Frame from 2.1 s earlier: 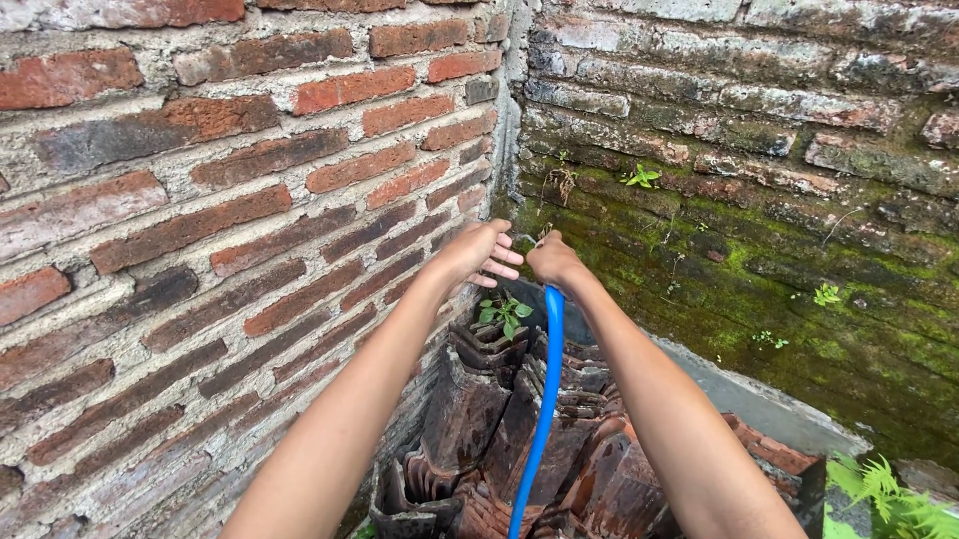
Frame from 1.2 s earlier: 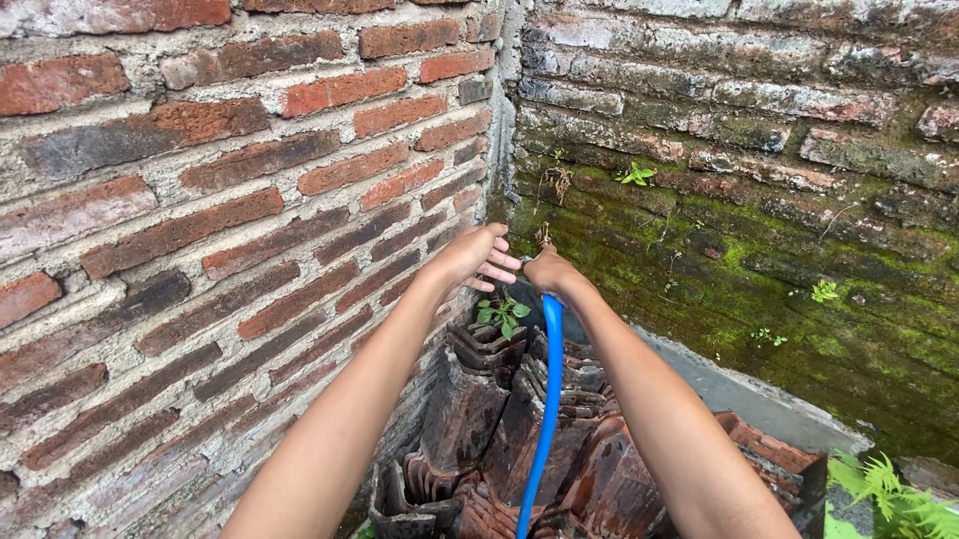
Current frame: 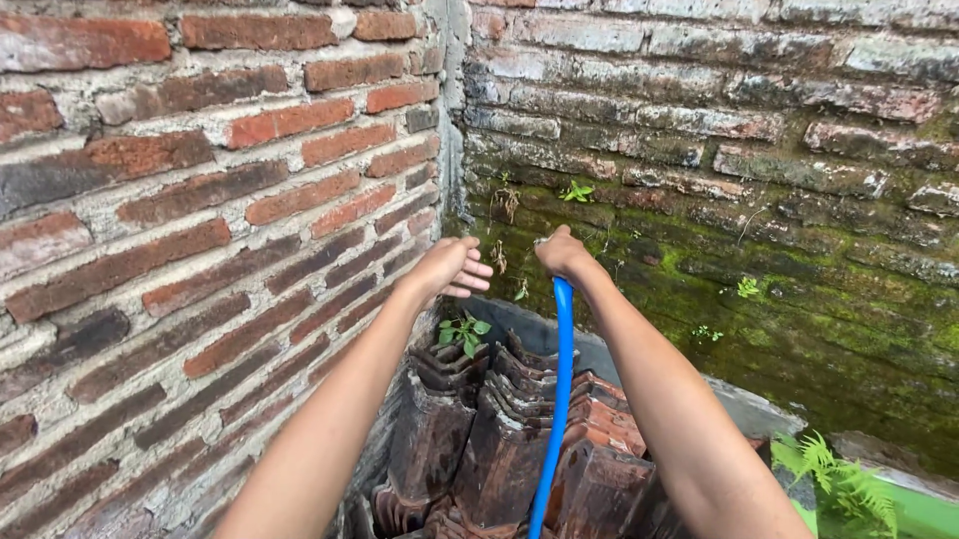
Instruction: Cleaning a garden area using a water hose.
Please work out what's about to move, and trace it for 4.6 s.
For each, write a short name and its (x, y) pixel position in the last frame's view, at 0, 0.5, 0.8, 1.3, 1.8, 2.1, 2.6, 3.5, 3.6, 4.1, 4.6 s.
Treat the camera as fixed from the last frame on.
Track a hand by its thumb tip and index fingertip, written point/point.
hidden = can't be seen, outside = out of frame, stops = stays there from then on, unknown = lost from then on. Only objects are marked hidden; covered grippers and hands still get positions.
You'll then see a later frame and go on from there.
blue garden hose: (565, 377) (556, 381) (549, 375) (553, 366) (508, 409) (441, 466) outside outside outside outside hidden
left hand: (472, 241)/(481, 254) (467, 249)/(475, 261) (465, 246)/(473, 259) (461, 250)/(467, 264) (457, 283)/(474, 315) (381, 390)/(422, 400) outside outside outside unknown
right hand: (547, 250)/(561, 242) (540, 256)/(552, 243) (534, 252)/(551, 235) (532, 253)/(541, 255) (458, 290)/(469, 308) (351, 347)/(351, 349) (114, 533)/(105, 532) outside outside outside unknown

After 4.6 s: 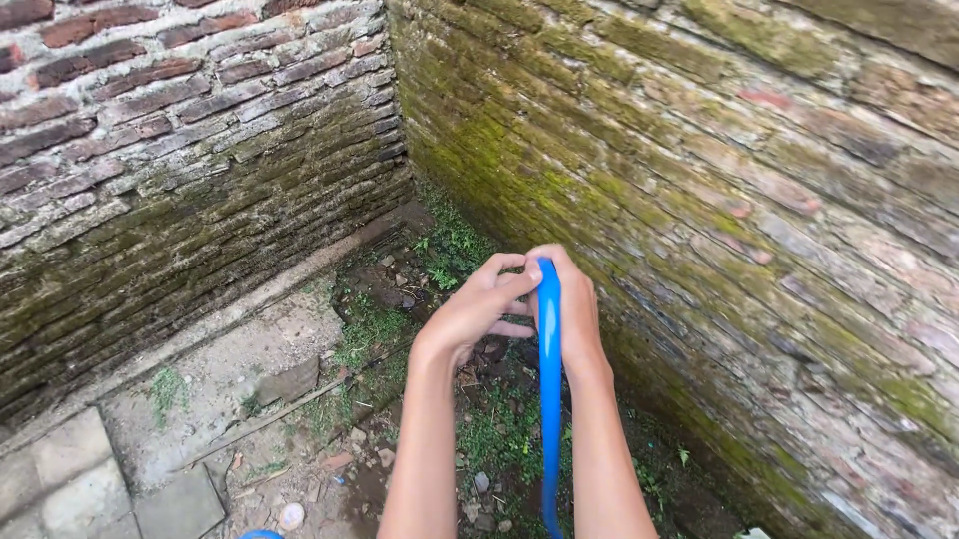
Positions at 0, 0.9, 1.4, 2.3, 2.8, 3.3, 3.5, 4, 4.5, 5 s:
blue garden hose: (550, 374) (485, 340) (461, 285) (336, 226) (388, 241) (304, 188) (270, 159) (285, 166) (314, 192) (303, 188)
left hand: (538, 274)/(533, 271) (485, 266)/(496, 291) (458, 207)/(476, 233) (345, 153)/(354, 177) (414, 166)/(416, 196) (344, 124)/(332, 147) (315, 89)/(304, 114) (335, 105)/(323, 133) (359, 122)/(353, 153) (339, 125)/(336, 158)
right hand: (538, 270)/(530, 269) (533, 251)/(521, 232) (460, 193)/(461, 186) (350, 136)/(363, 128) (424, 152)/(432, 149) (362, 114)/(381, 118) (337, 85)/(363, 91) (351, 98)/(376, 101) (388, 118)/(404, 114) (375, 118)/(387, 113)

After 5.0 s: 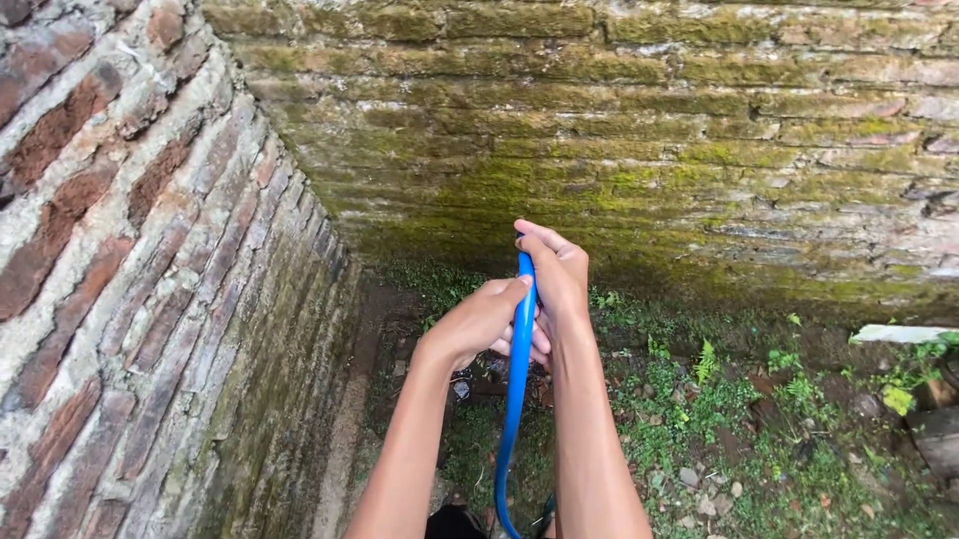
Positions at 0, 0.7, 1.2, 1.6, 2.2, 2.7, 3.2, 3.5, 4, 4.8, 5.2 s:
blue garden hose: (518, 371) (526, 375) (492, 391) (474, 391) (490, 398) (489, 423) (511, 420) (522, 405) (518, 397) (504, 409) (530, 428)
left hand: (525, 276)/(539, 313) (531, 282)/(541, 317) (505, 280)/(517, 321) (502, 286)/(514, 324) (504, 288)/(524, 326) (504, 320)/(520, 361) (533, 298)/(554, 340) (544, 300)/(561, 339) (533, 291)/(552, 333) (534, 299)/(548, 347) (556, 314)/(556, 371)
right hand: (522, 241)/(517, 226) (542, 239)/(526, 230) (530, 284)/(513, 253) (520, 281)/(514, 253) (534, 277)/(515, 254) (529, 318)/(517, 289) (545, 309)/(545, 276) (541, 309)/(550, 288) (545, 292)/(537, 263) (571, 286)/(581, 262) (564, 300)/(570, 275)

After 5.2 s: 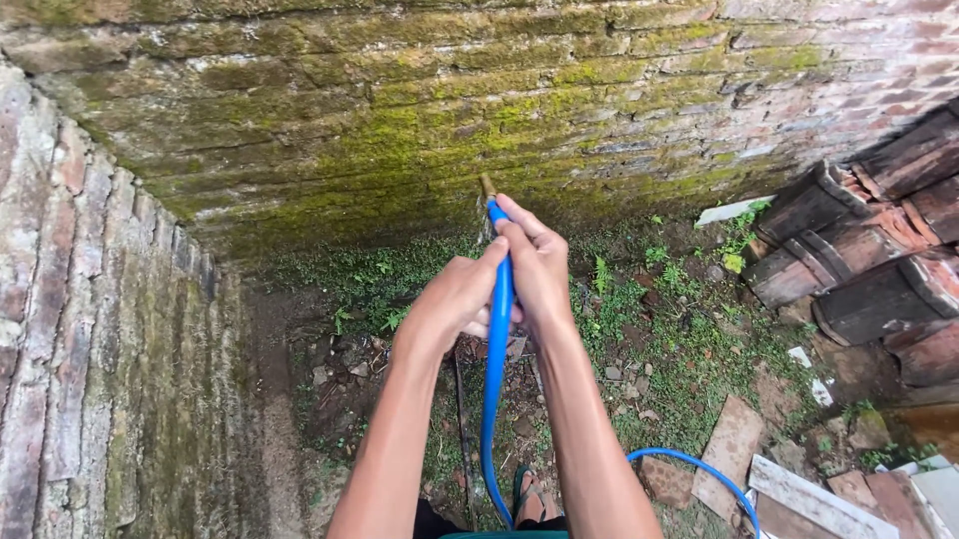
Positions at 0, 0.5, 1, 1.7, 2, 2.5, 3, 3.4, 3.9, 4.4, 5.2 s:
blue garden hose: (496, 356) (509, 362) (508, 358) (513, 362) (512, 359) (528, 350) (500, 360) (491, 326) (466, 333) (513, 321) (507, 314)
left hand: (500, 240)/(506, 297) (454, 218)/(479, 241) (458, 208)/(476, 235) (467, 219)/(487, 239) (478, 222)/(501, 239) (481, 228)/(488, 223) (463, 236)/(481, 241) (490, 255)/(503, 273) (474, 247)/(489, 279) (402, 233)/(418, 231) (465, 272)/(473, 271)
right hand: (503, 225)/(500, 200) (485, 231)/(478, 207) (489, 231)/(482, 208) (494, 234)/(503, 207) (494, 233)/(496, 198) (518, 228)/(533, 213) (502, 230)/(502, 234) (473, 168)/(470, 172) (481, 207)/(491, 189) (475, 196)/(467, 201) (474, 199)/(478, 199)

